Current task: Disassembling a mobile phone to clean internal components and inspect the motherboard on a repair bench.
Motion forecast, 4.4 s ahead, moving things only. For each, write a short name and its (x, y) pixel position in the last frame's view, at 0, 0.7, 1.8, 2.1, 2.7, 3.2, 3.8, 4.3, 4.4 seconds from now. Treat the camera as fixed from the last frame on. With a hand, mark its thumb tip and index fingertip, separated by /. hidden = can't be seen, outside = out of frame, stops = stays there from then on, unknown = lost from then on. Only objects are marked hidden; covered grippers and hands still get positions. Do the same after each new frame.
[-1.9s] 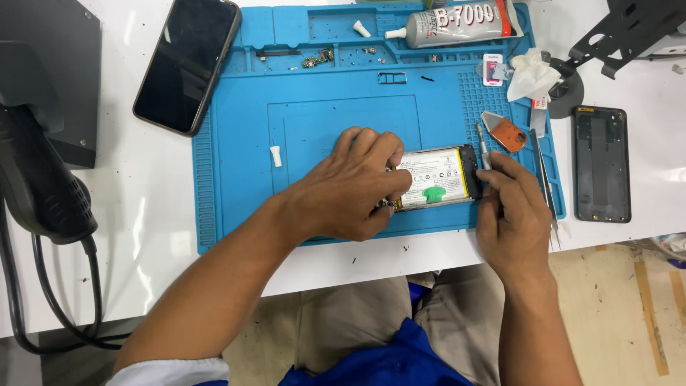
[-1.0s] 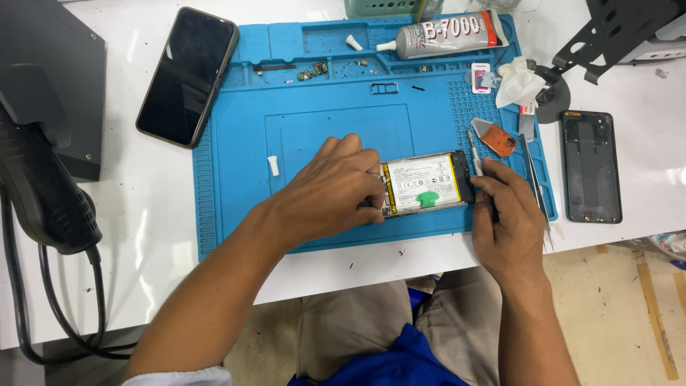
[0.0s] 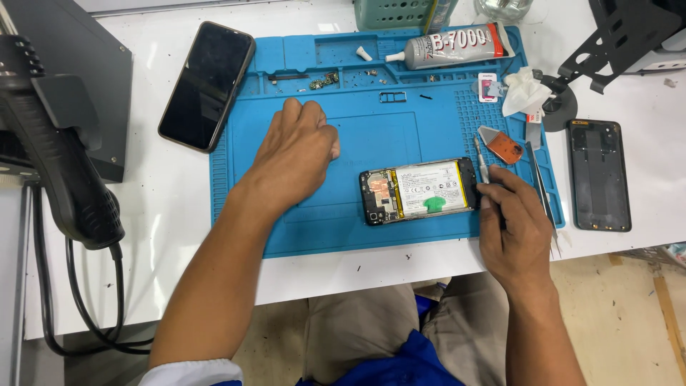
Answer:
opened phone with cracked screen: (418, 191) (408, 194) (426, 180) (419, 194) (404, 211) (393, 212) (421, 199) (423, 194) (403, 168)
left hand: (326, 152)/(322, 161) (381, 239)/(379, 176) (418, 202)/(438, 171) (416, 204)/(426, 163) (408, 194)/(406, 193) (398, 196)/(388, 191) (400, 209)/(436, 176) (415, 203)/(436, 165) (399, 176)/(415, 145)
right hand: (492, 197)/(480, 186) (425, 225)/(416, 165) (432, 197)/(445, 166) (437, 201)/(443, 182) (414, 225)/(426, 211) (403, 227)/(415, 209) (439, 200)/(441, 186) (442, 200)/(465, 179) (407, 216)/(451, 187)

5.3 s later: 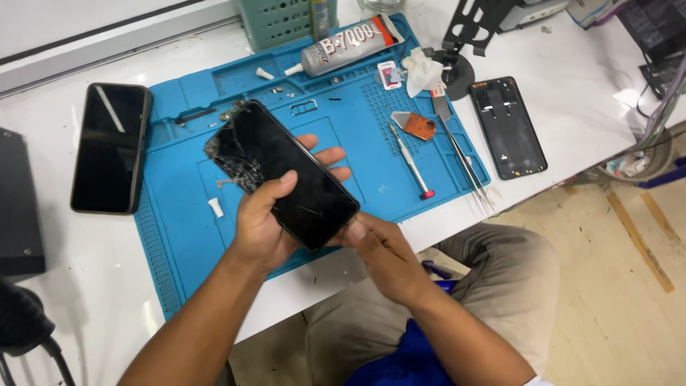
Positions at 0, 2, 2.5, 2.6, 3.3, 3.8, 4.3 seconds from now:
purple charging cable: hidden hidden (593, 226) (556, 227) (376, 267) (337, 217) (340, 216)
left hand: (293, 179)/(315, 139) (289, 178)/(305, 142) (298, 179)/(314, 143) (298, 178)/(316, 144) (290, 176)/(315, 145) (264, 162)/(300, 140) (256, 156)/(290, 138)

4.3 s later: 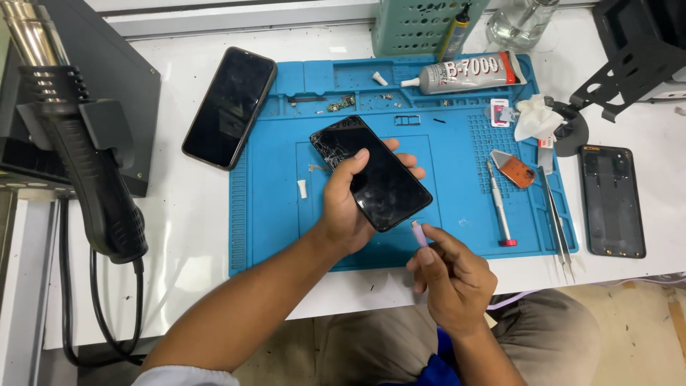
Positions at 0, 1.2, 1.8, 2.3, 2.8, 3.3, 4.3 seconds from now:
left hand: (365, 152)/(398, 145) (370, 158)/(398, 142) (367, 160)/(396, 147) (369, 161)/(396, 146) (342, 145)/(407, 135) (358, 149)/(407, 139) (339, 153)/(412, 140)
right hand: (428, 252)/(426, 228) (420, 247)/(418, 230) (418, 250)/(416, 228) (416, 248)/(413, 227) (422, 247)/(414, 220) (421, 249)/(412, 222) (411, 247)/(409, 228)

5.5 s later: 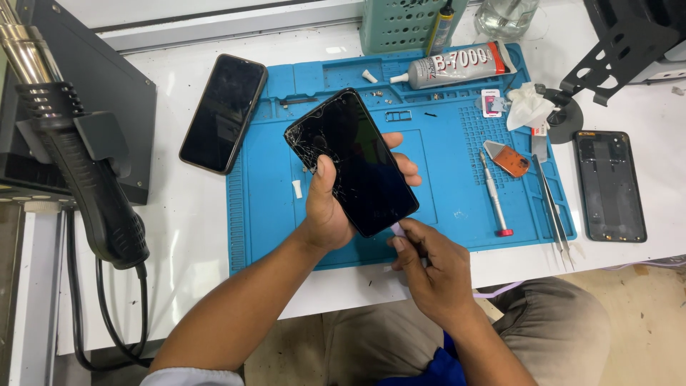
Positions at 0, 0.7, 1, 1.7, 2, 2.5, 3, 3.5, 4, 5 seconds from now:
left hand: (322, 159)/(398, 140) (324, 159)/(399, 141) (324, 159)/(399, 141) (325, 158)/(400, 141) (325, 160)/(400, 141) (327, 159)/(400, 139) (336, 159)/(400, 139) (337, 158)/(397, 142) stops

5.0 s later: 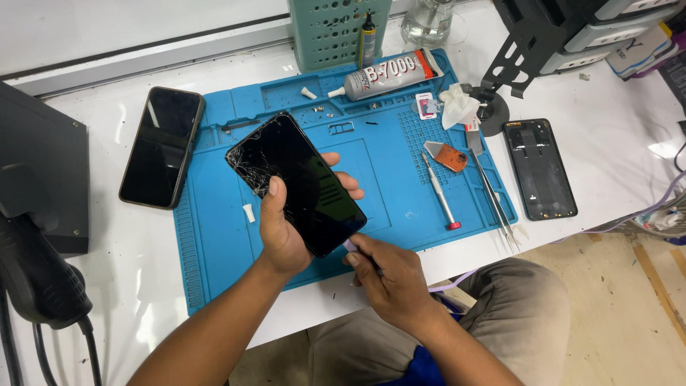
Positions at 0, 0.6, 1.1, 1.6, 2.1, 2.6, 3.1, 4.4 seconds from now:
opened phone with cracked screen: (296, 183) (305, 184) (306, 185) (302, 180) (297, 180) (295, 181) (305, 184) (320, 189)
purple charging cable: (350, 247) (358, 249) (358, 250) (351, 253) (365, 250) (583, 284) hidden hidden
left hand: (276, 182)/(337, 161) (311, 179)/(339, 160) (318, 177)/(330, 162) (306, 169)/(323, 156) (308, 170)/(322, 156) (313, 169)/(329, 158) (316, 173)/(328, 156) (328, 176)/(345, 169)
right hand: (354, 255)/(345, 246) (361, 260)/(355, 244) (364, 262)/(356, 244) (358, 265)/(349, 240) (372, 263)/(368, 232) (641, 289)/(652, 277) (554, 314)/(556, 307) (423, 277)/(416, 239)

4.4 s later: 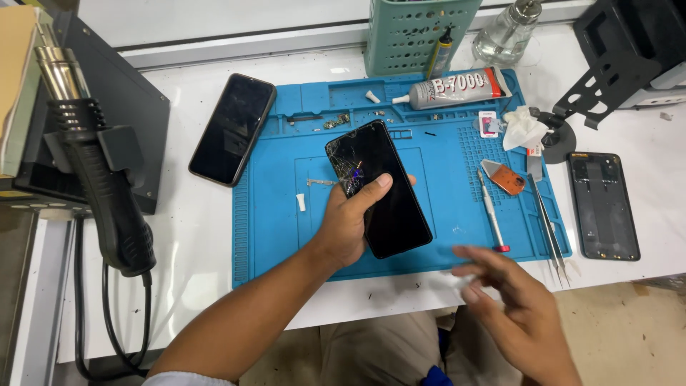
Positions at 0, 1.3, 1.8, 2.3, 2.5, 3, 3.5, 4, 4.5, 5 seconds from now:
opened phone with cracked screen: (378, 189) (373, 188) (388, 197) (387, 195) (387, 195) (387, 195) (392, 198) (383, 194) (353, 172) (357, 163)
left hand: (389, 178)/(404, 173) (393, 204)/(405, 155) (402, 220)/(418, 188) (404, 214)/(412, 194) (406, 213)/(411, 196) (410, 209)/(418, 212) (414, 214)/(410, 227) (422, 202)/(425, 196) (372, 175)/(372, 142) (372, 175)/(371, 139)
right hand: (467, 292)/(464, 253) (432, 225)/(435, 210) (423, 162)/(420, 135) (419, 159)/(408, 143) (416, 164)/(403, 150) (421, 160)/(406, 152) (427, 161)/(410, 149) (433, 156)/(424, 149) (371, 211)/(392, 145) (358, 223)/(391, 136)

